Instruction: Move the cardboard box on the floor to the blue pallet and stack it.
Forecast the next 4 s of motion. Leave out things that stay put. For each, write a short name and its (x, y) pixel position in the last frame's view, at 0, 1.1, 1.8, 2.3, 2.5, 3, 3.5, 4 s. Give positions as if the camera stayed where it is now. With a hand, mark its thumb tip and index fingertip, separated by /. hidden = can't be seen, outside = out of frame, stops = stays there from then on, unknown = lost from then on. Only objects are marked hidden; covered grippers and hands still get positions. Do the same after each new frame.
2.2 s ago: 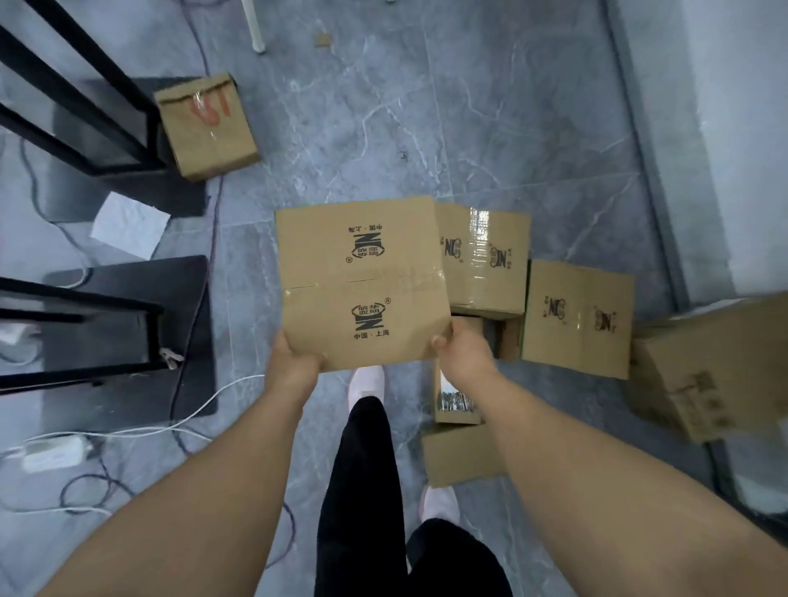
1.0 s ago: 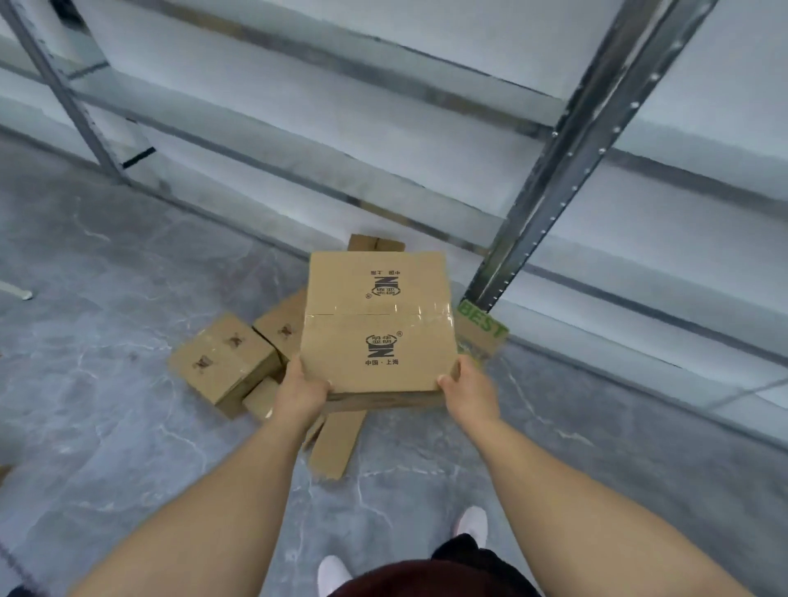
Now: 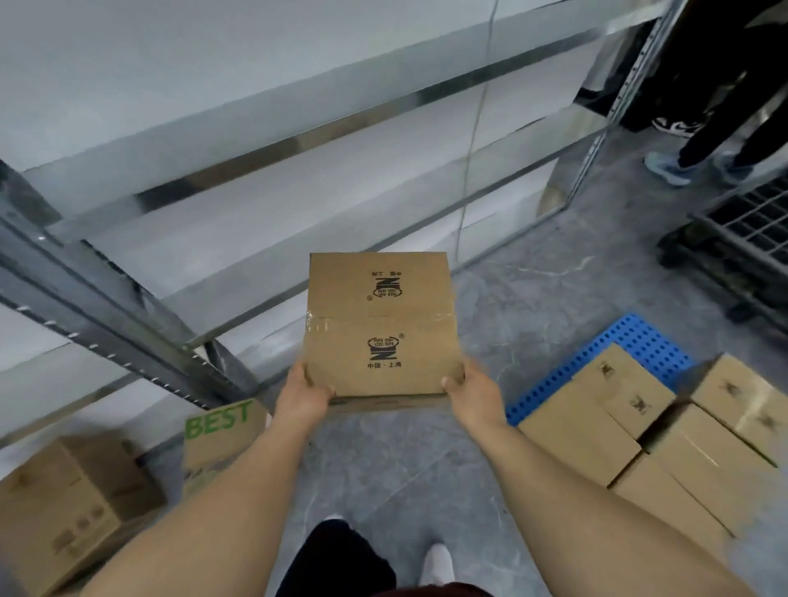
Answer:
brown cardboard box with black logos: (382, 326) (548, 240) (659, 188) (700, 181) (708, 197) (726, 256) (678, 316) (668, 348)
left hand: (330, 387)/(311, 360) (490, 226)/(496, 207) (609, 162)/(617, 149) (658, 141)/(674, 136) (672, 154)/(689, 154) (712, 204)/(732, 210) (675, 273)/(690, 281) (658, 307)/(674, 315)
right hand: (447, 375)/(455, 363) (564, 283)/(573, 287) (674, 217)/(675, 222) (692, 193)/(694, 199) (695, 204)/(693, 212) (705, 256)/(695, 261) (659, 321)/(653, 315) (639, 347)/(638, 342)

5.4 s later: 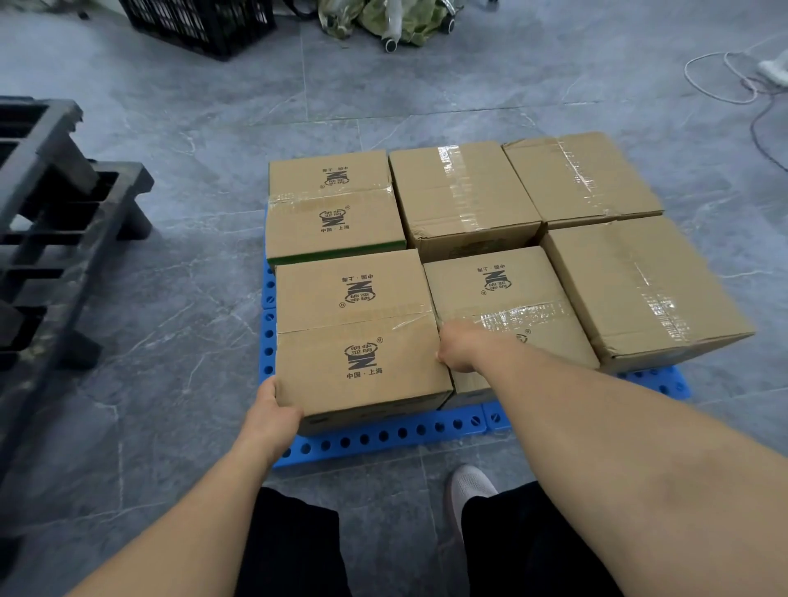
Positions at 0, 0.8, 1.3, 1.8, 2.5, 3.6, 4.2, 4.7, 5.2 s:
left hand: (291, 409)/(282, 373) (316, 305)/(293, 283) (329, 290)/(300, 292) outside/(440, 58) unknown
right hand: (447, 351)/(447, 355) (374, 275)/(379, 276) (436, 277)/(434, 294) outside unknown

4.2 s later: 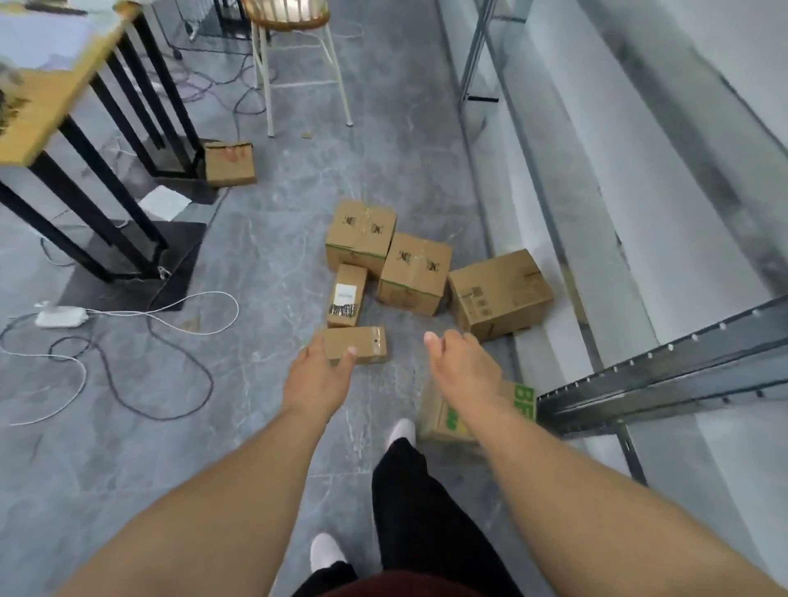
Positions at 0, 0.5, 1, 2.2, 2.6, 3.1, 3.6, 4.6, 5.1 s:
brown cardboard box with black logos: (415, 271) (415, 271) (415, 271) (415, 261) (389, 236) (279, 225) (48, 350) outside outside
left hand: (349, 345)/(317, 328) (407, 221)/(382, 209) (395, 247)/(378, 239) (386, 264)/(381, 266) (359, 249)/(351, 250) (255, 261)/(236, 263) (49, 427)/(19, 440) outside outside
right hand: (431, 329)/(443, 344) (452, 224)/(459, 239) (445, 253)/(452, 263) (443, 276)/(449, 280) (431, 242)/(440, 246) (336, 214)/(345, 214) (131, 292)/(143, 285) outside outside

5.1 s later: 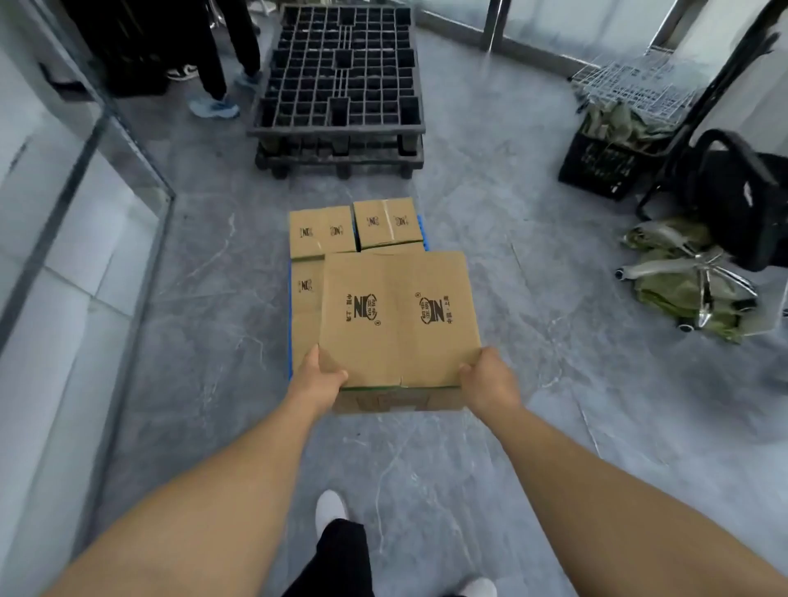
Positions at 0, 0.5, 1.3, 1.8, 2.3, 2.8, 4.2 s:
brown cardboard box with black logos: (399, 322) (316, 287) (325, 325) (325, 330) (328, 331) (325, 320) (325, 320)
left hand: (344, 369)/(316, 343) (281, 327)/(269, 315) (295, 355)/(283, 342) (296, 359)/(287, 346) (297, 360)/(287, 345) (290, 357)/(262, 349) outside
right hand: (467, 363)/(475, 362) (366, 309)/(375, 306) (364, 335)/(371, 331) (364, 341)/(372, 336) (370, 342)/(375, 339) (371, 344)/(378, 335) outside

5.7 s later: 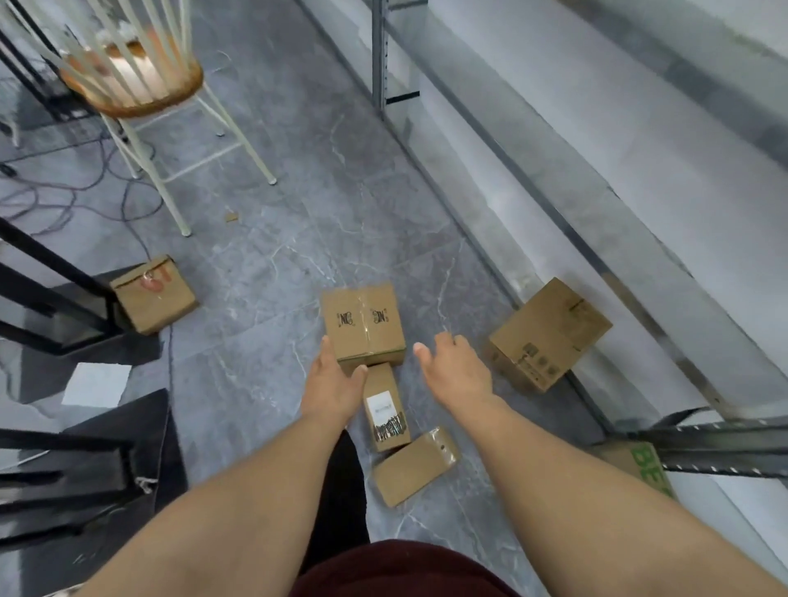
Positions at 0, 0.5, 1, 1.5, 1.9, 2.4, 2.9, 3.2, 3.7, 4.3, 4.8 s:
brown cardboard box with black logos: (362, 324) (362, 324) (362, 324) (361, 320) (371, 294) (447, 301) (574, 351) (641, 429) outside outside hidden
left hand: (361, 363)/(321, 333) (342, 292)/(322, 270) (337, 332)/(318, 325) (340, 345)/(331, 339) (345, 325)/(334, 310) (399, 333)/(391, 304) (498, 351)/(500, 311) (548, 397)/(564, 357) outside/(759, 586) outside unknown
right hand: (419, 340)/(436, 343) (373, 268)/(389, 276) (384, 327)/(398, 329) (393, 336)/(404, 334) (406, 317)/(414, 317) (494, 343)/(503, 347) (606, 435)/(615, 443) (653, 537)/(667, 554) outside unknown

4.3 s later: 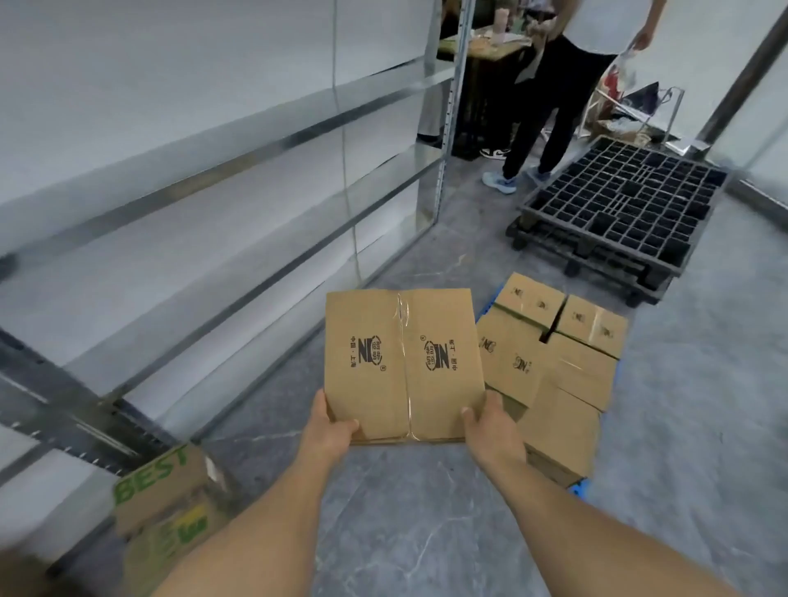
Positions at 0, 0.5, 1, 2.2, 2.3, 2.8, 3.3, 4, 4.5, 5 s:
brown cardboard box with black logos: (404, 364) (534, 310) (621, 302) (609, 389) (601, 391) (591, 399) (589, 398) (586, 400) (587, 396) (595, 387)
left hand: (355, 422)/(334, 387) (474, 347)/(460, 319) (555, 330)/(533, 304) (558, 405)/(541, 375) (553, 407)/(536, 377) (543, 412)/(535, 382) (542, 409)/(535, 381) (545, 410)/(534, 381) (541, 412)/(534, 382) (532, 423)/(515, 402)
right hand: (469, 406)/(481, 403) (581, 368)/(587, 372) (661, 363)/(665, 365) (633, 439)/(639, 442) (626, 441)/(630, 444) (615, 446)/(620, 447) (616, 441)/(620, 441) (617, 439)/(620, 435) (616, 444)/(619, 438) (592, 440)/(594, 440)

